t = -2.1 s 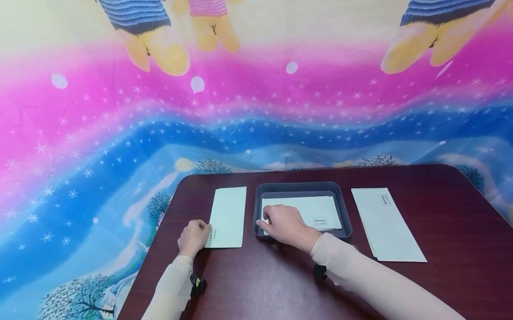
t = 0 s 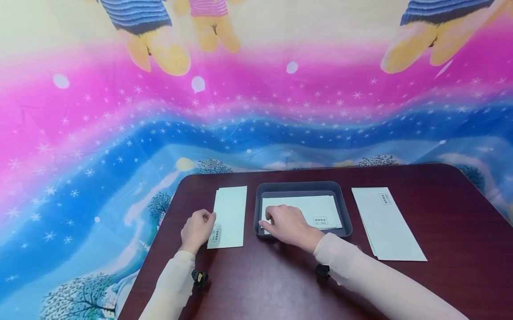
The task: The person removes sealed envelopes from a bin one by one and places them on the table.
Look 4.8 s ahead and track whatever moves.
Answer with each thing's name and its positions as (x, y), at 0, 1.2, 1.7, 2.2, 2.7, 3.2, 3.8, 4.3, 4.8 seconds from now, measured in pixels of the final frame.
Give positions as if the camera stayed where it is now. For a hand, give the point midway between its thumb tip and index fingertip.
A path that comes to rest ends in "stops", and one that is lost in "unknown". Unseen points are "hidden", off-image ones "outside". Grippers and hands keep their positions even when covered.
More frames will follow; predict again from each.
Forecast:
left hand: (216, 218) (227, 211) (232, 207) (237, 204) (248, 205) (256, 206) (260, 207) (264, 207) (268, 208)
right hand: (267, 224) (279, 220) (285, 220) (288, 218) (292, 216) (296, 213) (299, 212) (301, 212) (303, 210)

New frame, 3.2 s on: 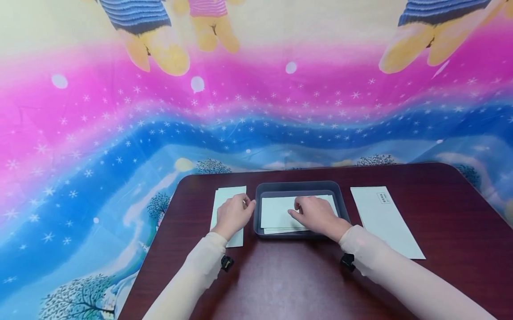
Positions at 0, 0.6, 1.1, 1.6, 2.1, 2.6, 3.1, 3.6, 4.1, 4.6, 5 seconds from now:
left hand: (256, 205) (260, 206) (264, 207) (268, 208) (274, 209) (280, 211) stops
right hand: (296, 213) (298, 212) (300, 211) (302, 210) (306, 208) (307, 204) (309, 206) (309, 207) (310, 199) (312, 194) (315, 193)

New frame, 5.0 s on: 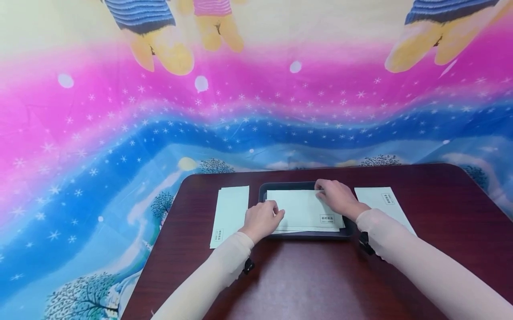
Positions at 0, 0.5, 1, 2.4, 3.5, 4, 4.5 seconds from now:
pale green envelope: (303, 209) (308, 205) (313, 202) (333, 197) (357, 199) (367, 204) (382, 206)
left hand: (284, 214) (284, 214) (285, 211) (299, 207) (311, 211) (316, 215) (323, 216)
right hand: (319, 194) (324, 191) (329, 190) (361, 188) (390, 194) (402, 201) (418, 204)

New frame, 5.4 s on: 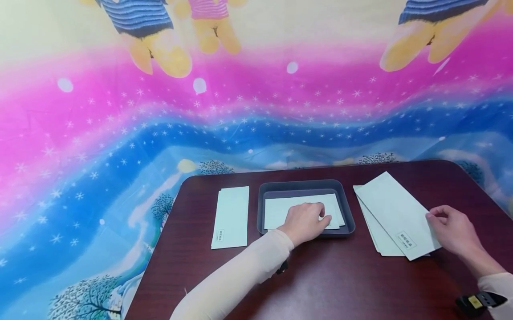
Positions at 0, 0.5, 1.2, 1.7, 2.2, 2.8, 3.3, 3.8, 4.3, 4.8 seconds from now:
left hand: (330, 218) (330, 219) (336, 222) (342, 225) (347, 228) (348, 231) (348, 232) (343, 230) (338, 226) (331, 223)
right hand: (434, 214) (433, 217) (429, 222) (429, 227) (427, 228) (426, 229) (428, 226) (424, 221) (414, 217) (404, 216)

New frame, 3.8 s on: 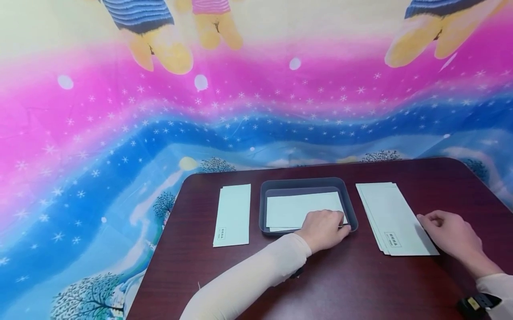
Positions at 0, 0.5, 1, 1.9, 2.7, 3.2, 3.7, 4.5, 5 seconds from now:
left hand: (346, 228) (341, 224) (333, 222) (316, 217) (306, 214) (301, 215) (296, 216) (288, 212) (287, 209)
right hand: (428, 219) (418, 215) (407, 214) (384, 213) (363, 213) (347, 213) (331, 207) (318, 204) (314, 205)

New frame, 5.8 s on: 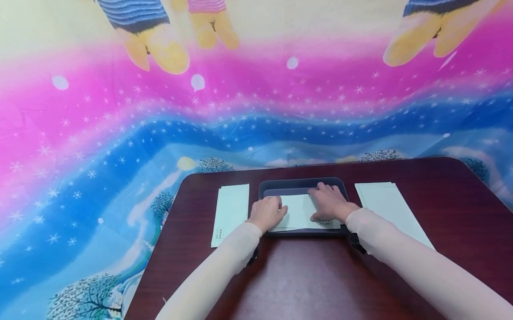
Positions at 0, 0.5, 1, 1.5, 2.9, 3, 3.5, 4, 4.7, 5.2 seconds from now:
pale green envelope: (303, 212) (303, 211) (304, 211) (305, 210) (305, 202) (304, 201) (301, 199) (296, 200) stops
left hand: (286, 209) (288, 205) (290, 201) (290, 199) (279, 193) (278, 192) (273, 191) (263, 192) stops
right hand: (312, 206) (312, 203) (313, 201) (314, 199) (315, 188) (315, 188) (313, 187) (309, 189) stops

